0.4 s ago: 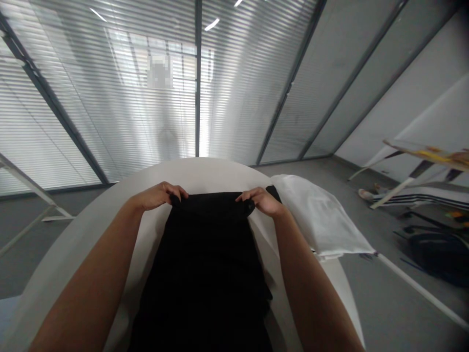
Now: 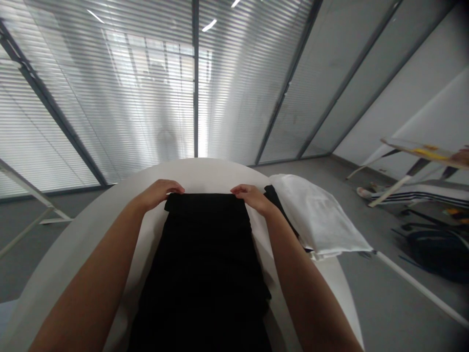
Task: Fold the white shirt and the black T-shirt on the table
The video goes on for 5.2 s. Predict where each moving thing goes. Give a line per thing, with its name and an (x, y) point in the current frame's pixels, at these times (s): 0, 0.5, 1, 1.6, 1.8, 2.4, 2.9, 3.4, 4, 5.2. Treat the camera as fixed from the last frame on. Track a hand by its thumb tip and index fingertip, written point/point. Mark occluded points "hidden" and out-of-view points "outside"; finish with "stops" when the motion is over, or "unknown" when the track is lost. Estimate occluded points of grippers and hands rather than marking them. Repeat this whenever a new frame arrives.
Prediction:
black T-shirt: (204, 271) (204, 271) (205, 271) (205, 270) (204, 270) (204, 269) (205, 262) (202, 259) (202, 259) (201, 271)
left hand: (181, 190)/(183, 195) (192, 196)/(184, 194) (193, 194)/(189, 185) (206, 200)/(202, 193) (196, 193)/(192, 194) (182, 200)/(176, 199) (184, 188)/(178, 181) (181, 181)/(175, 173) (177, 183)/(171, 176) (166, 205)/(173, 201)
right hand: (238, 196)/(231, 193) (212, 203)/(215, 191) (217, 208)/(222, 191) (217, 207)/(223, 191) (223, 209)/(227, 191) (230, 198)/(238, 199) (237, 183)/(242, 181) (241, 172)/(242, 173) (239, 173)/(239, 173) (235, 198)/(235, 201)

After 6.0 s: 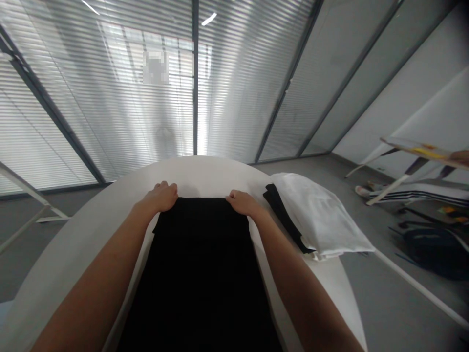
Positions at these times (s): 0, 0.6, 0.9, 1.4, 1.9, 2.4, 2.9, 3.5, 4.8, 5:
black T-shirt: (201, 274) (201, 274) (202, 274) (201, 273) (203, 246) (203, 238) (203, 246) (203, 247) (203, 243) (203, 215)
left hand: (180, 197)/(178, 197) (191, 194)/(185, 199) (188, 195)/(181, 202) (175, 205)/(177, 204) (178, 183)/(174, 177) (168, 193)/(168, 188) (173, 210)/(173, 207) (206, 203)/(202, 202) (178, 206)/(172, 207) (179, 189)/(176, 185)
right hand: (227, 196)/(229, 201) (234, 191)/(236, 194) (236, 192)/(238, 194) (238, 212)/(232, 203) (237, 185)/(239, 178) (248, 195)/(243, 189) (240, 218)/(234, 217) (207, 203)/(206, 198) (229, 204)/(231, 201) (232, 189)/(234, 184)

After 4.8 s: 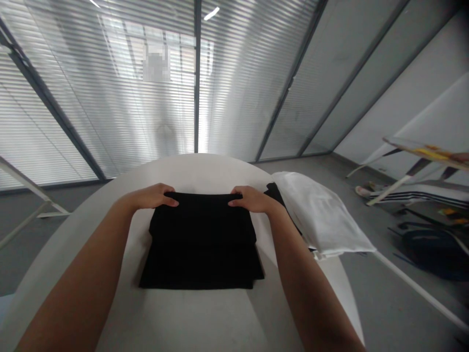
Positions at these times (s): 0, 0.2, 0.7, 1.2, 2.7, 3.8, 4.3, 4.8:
black T-shirt: (203, 241) (204, 213) (202, 201) (204, 216) (197, 216) (208, 239) (214, 253) (329, 219)
left hand: (178, 203)/(173, 204) (180, 187)/(177, 182) (166, 191)/(170, 190) (204, 199)/(203, 190) (170, 199)/(174, 191) (153, 207)/(151, 202) stops
right hand: (230, 202)/(232, 199) (234, 187)/(235, 182) (239, 203)/(235, 200) (204, 200)/(205, 191) (223, 198)/(228, 199) (198, 212)/(206, 202) (204, 222)/(210, 221) (336, 168)/(322, 175)

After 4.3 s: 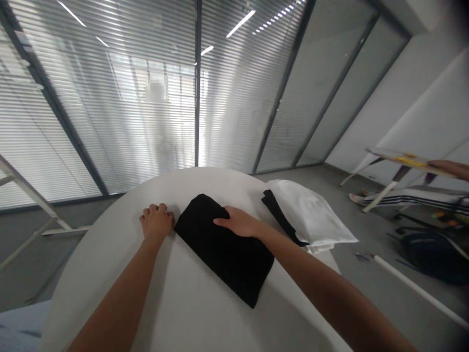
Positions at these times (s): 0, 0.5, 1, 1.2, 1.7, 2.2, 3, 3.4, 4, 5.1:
black T-shirt: (224, 246) (310, 211) (306, 210) (305, 209) (301, 209) (307, 211) stops
left hand: (169, 212)/(165, 208) (167, 213)/(165, 209) (168, 213)/(165, 209) (168, 213)/(165, 208) (167, 213)/(165, 209) (190, 233)/(191, 216) (196, 238)/(197, 220) stops
right hand: (215, 220)/(218, 221) (308, 172)/(302, 178) (303, 187)/(304, 193) (307, 188)/(315, 186) (303, 196)/(302, 188) (233, 230)/(231, 212) unknown

